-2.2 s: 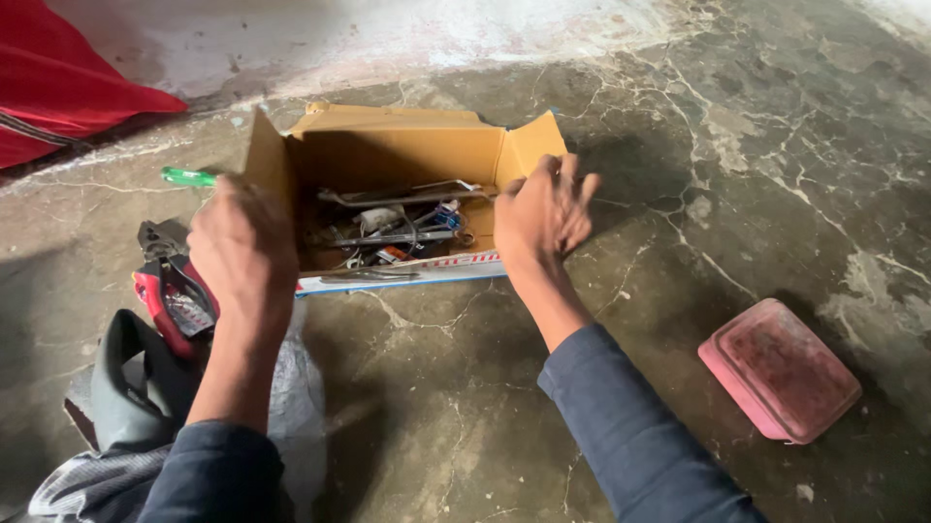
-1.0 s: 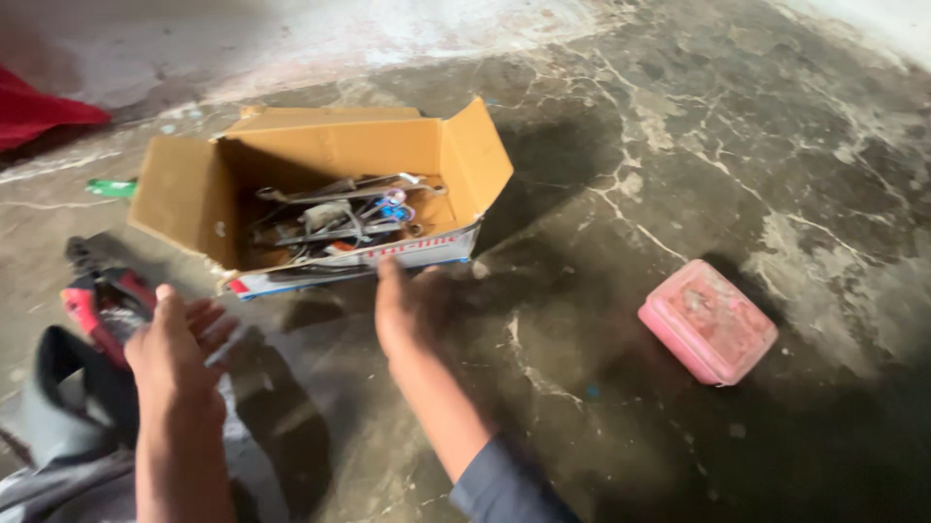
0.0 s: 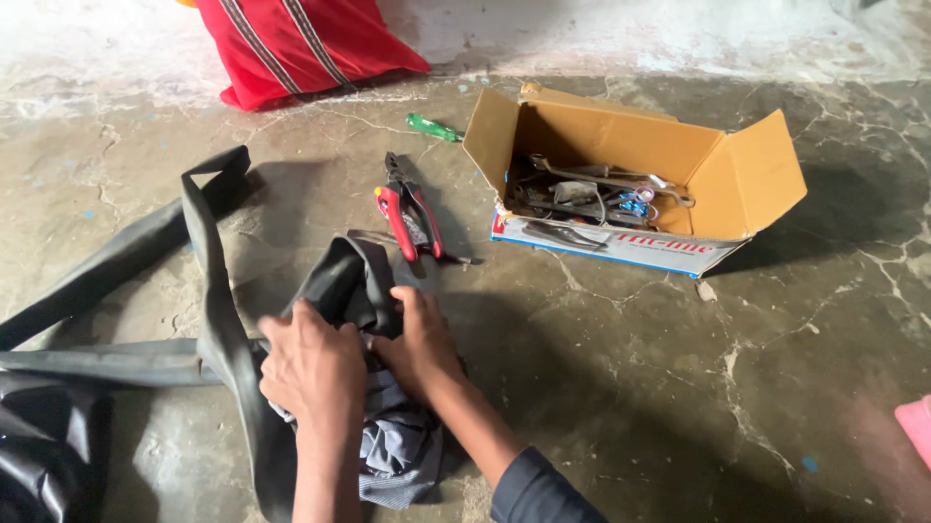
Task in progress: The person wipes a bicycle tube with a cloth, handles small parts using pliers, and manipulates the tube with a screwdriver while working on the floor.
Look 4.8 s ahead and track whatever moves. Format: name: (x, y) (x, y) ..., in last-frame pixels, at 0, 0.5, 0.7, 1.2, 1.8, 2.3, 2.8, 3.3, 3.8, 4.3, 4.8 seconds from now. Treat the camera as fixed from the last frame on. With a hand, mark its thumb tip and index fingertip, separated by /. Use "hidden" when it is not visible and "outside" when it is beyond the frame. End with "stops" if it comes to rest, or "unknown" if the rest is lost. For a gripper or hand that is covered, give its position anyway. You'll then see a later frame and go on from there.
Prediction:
red-handled pliers: (404, 206) (404, 206) (408, 200) (370, 202) (223, 265) (281, 344) (310, 339) (319, 351) (322, 344) (322, 340) (315, 347)
gray striped cloth: (386, 429) (390, 423) (390, 419) (379, 424) (375, 416) (351, 406) (370, 415) (375, 420) (370, 400) stops
left hand: (346, 333)/(310, 316) (348, 338)/(335, 313) (374, 326)/(355, 301) (290, 231)/(312, 248) (252, 272)/(252, 260) (314, 336)/(310, 327) (339, 358)/(339, 340) (350, 366)/(350, 332) (350, 374)/(353, 338) (352, 370)/(351, 350) (349, 366)/(353, 345)
right hand: (373, 343)/(399, 293) (400, 247)/(411, 226) (403, 241)/(418, 242) (382, 242)/(379, 260) (318, 453)/(311, 389) (292, 302)/(315, 258) (316, 285)/(311, 264) (299, 299)/(302, 277) (316, 238)/(329, 234) (333, 249)/(321, 261) (280, 280)/(294, 289)

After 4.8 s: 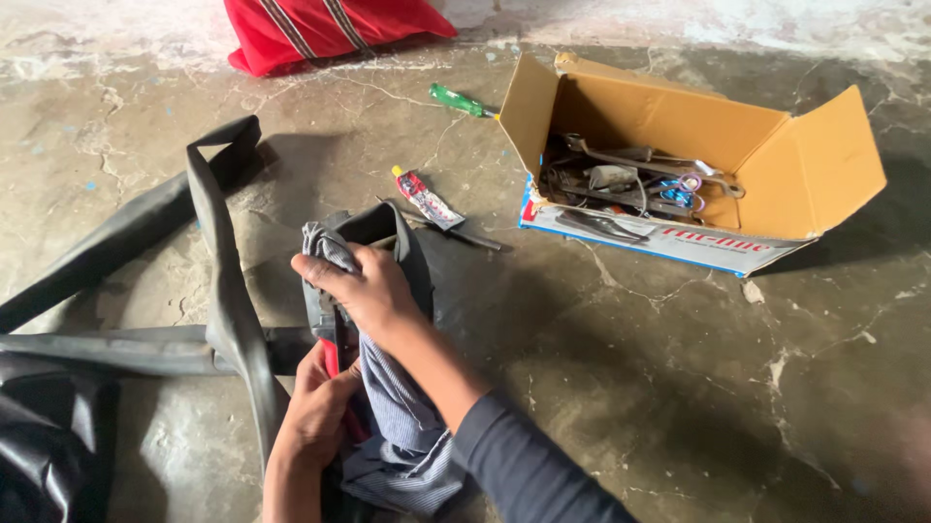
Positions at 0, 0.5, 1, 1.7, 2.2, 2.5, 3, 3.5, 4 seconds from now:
red-handled pliers: (332, 337) (333, 351) (347, 390) (352, 409) (354, 412) (332, 344) (337, 353) (343, 362) (323, 325)
gray striped cloth: (396, 400) (397, 436) (395, 440) (393, 442) (397, 434) (390, 456) (391, 455) (407, 438) (415, 419)
left hand: (368, 358)/(371, 334) (360, 359)/(365, 334) (356, 353)/(362, 332) (350, 354)/(354, 335) (353, 354)/(363, 343) (345, 347)/(362, 342) (355, 353)/(353, 336) (364, 348)/(370, 332) (353, 340)/(352, 335)
right hand: (294, 265)/(309, 274) (331, 320)/(309, 266) (322, 335)/(324, 266) (295, 327)/(316, 252) (296, 318)/(322, 244) (307, 352)/(335, 281) (305, 339)/(339, 293) (320, 326)/(329, 261) (384, 306)/(380, 314)

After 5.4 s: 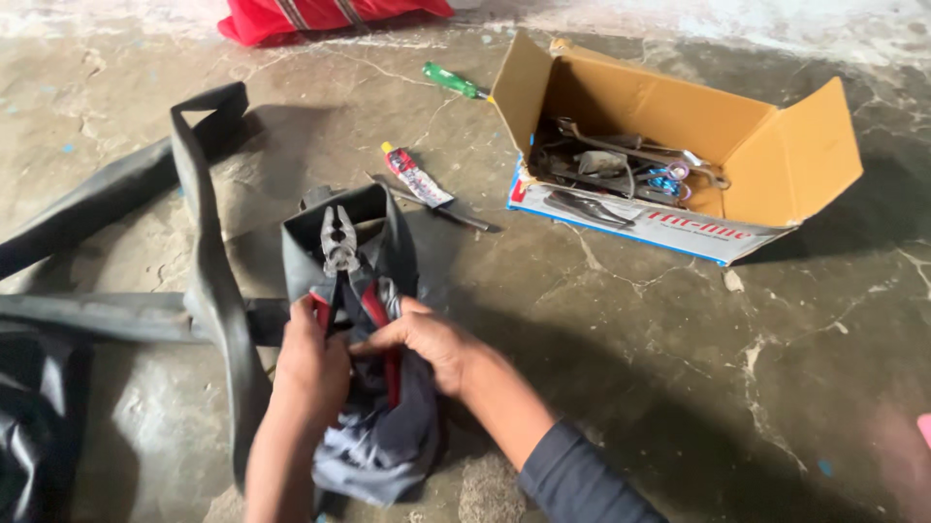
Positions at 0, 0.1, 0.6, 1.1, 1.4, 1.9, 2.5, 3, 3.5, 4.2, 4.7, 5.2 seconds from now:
red-handled pliers: (346, 291) (351, 289) (346, 280) (351, 283) (343, 286) (334, 298) (348, 325) stops
gray striped cloth: (384, 414) (387, 412) (386, 408) (387, 400) (380, 400) (395, 364) (402, 337) (395, 354) (384, 360) (392, 342) (398, 357) (400, 357)
left hand: (340, 328)/(320, 291) (334, 329)/(317, 298) (343, 308)/(324, 284) (352, 300)/(334, 304) (347, 302)/(326, 304) (325, 316)/(306, 320) (345, 341)/(326, 337) (350, 342)/(329, 338) (343, 337)/(322, 341) (348, 343)/(328, 341) stops
right hand: (364, 347)/(350, 313) (363, 324)/(346, 315) (352, 284)/(335, 315) (367, 278)/(341, 306) (358, 287)/(338, 326) (436, 231)/(418, 242) (383, 247)/(359, 217) (367, 254)/(360, 269) (350, 251)/(361, 225) (358, 229)/(368, 238) (365, 258)/(361, 246) (363, 245)/(345, 258)

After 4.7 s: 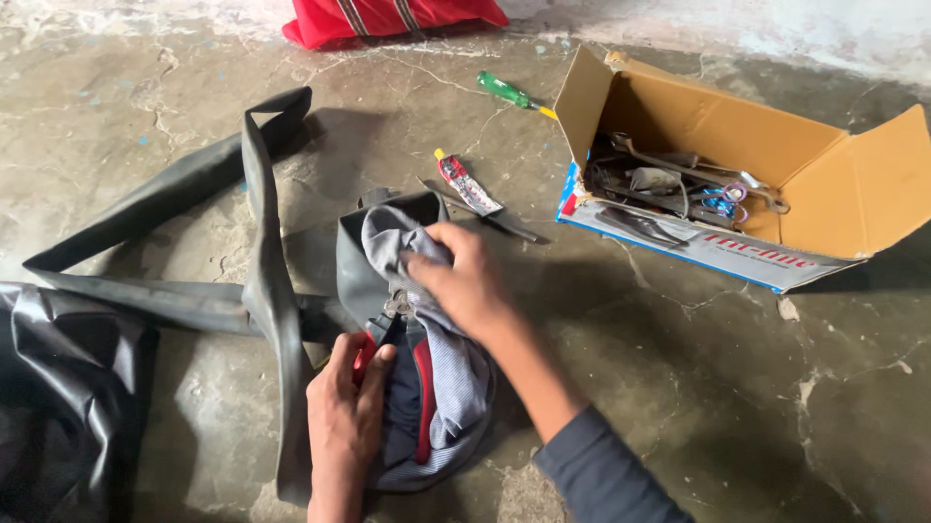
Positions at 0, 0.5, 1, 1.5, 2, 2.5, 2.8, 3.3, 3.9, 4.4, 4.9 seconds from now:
red-handled pliers: (393, 328) (393, 329) (387, 323) (392, 328) (389, 325) (395, 323) (387, 323) (387, 322) (383, 324) (383, 323) (376, 348)
gray striped cloth: (441, 363) (444, 364) (438, 366) (442, 368) (437, 379) (453, 354) (420, 391) (439, 371) (426, 393) (438, 364) (424, 405)
left hand: (387, 346)/(368, 346) (388, 348)/(368, 344) (384, 342)/(365, 347) (390, 345)/(369, 350) (387, 343)/(367, 348) (382, 343)/(364, 348) (384, 343)/(367, 348) (375, 341)/(360, 347) stops
right hand: (412, 262)/(409, 250) (413, 250)/(394, 262) (396, 244)/(407, 267) (418, 258)/(418, 249) (415, 242)/(414, 240) (474, 212)/(457, 209) (418, 309)/(412, 274) (437, 230)/(444, 223) (389, 247)/(395, 239) (458, 216)/(452, 218) (355, 279)/(349, 256)

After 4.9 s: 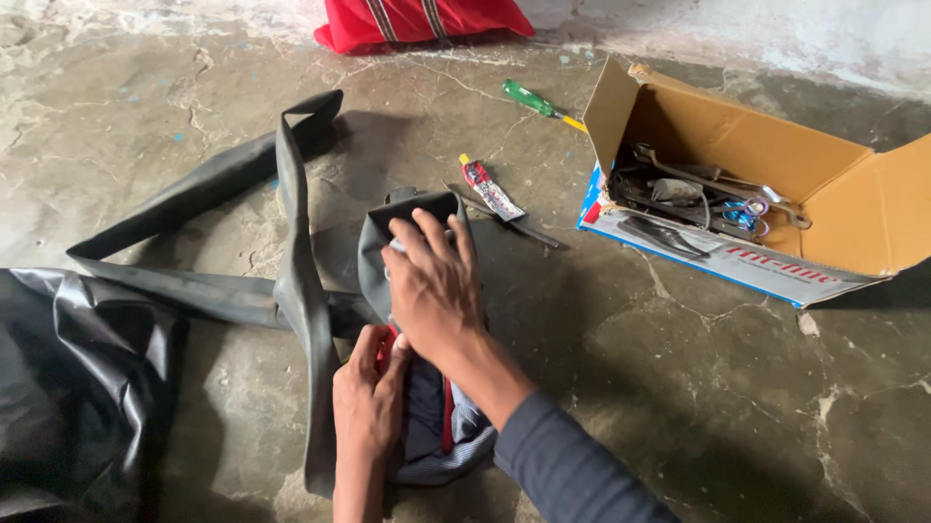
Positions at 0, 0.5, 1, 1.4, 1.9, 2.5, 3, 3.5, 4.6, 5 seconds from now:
red-handled pliers: (407, 343) (411, 332) (409, 334) (419, 315) (412, 321) (386, 297) (366, 302) (347, 269) (348, 291) (356, 296)
gray striped cloth: (454, 400) (453, 388) (432, 401) (461, 373) (454, 388) (427, 354) (464, 350) (436, 390) (438, 409) (442, 415)
left hand: (405, 336)/(392, 343) (408, 339)/(396, 342) (408, 340)/(395, 347) (403, 337)/(389, 347) (403, 334)/(390, 346) (389, 314)/(380, 322) (362, 328)/(328, 325) (325, 297)/(328, 310) (343, 311)/(355, 325) (356, 318)/(361, 333)
right hand: (392, 275)/(387, 253) (414, 304)/(403, 283) (422, 318)/(414, 293) (446, 236)/(432, 222) (433, 292)/(419, 283) (443, 290)/(456, 274) (529, 226)/(508, 217) (426, 317)/(424, 349) (412, 349)/(408, 376) (378, 280)/(401, 304)

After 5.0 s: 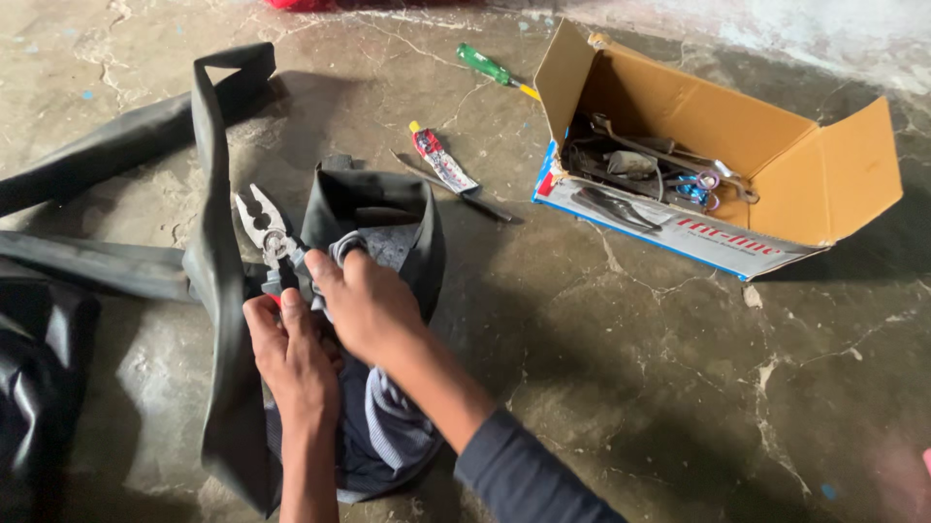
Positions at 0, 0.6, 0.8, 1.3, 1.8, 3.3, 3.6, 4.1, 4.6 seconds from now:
red-handled pliers: (288, 273) (295, 275) (289, 273) (266, 267) (252, 240) (157, 260) (213, 235) (237, 250) (267, 246)
gray striped cloth: (381, 400) (365, 417) (375, 407) (377, 411) (359, 319) (354, 392) (338, 398) (346, 412) (363, 383)
left hand: (288, 297)/(295, 313) (295, 300)/(290, 303) (295, 298)/(295, 304) (247, 282)/(277, 308) (230, 264)/(288, 259) (139, 259)/(178, 234) (251, 256)/(262, 241) (247, 259)/(264, 254) (272, 260)/(314, 234)
right hand: (311, 255)/(340, 282) (337, 335)/(332, 306) (328, 308)/(321, 282) (391, 360)/(401, 352) (306, 329)/(320, 327) (378, 332)/(355, 322) (303, 294)/(299, 266) (322, 347)/(289, 308) (370, 344)/(336, 331)

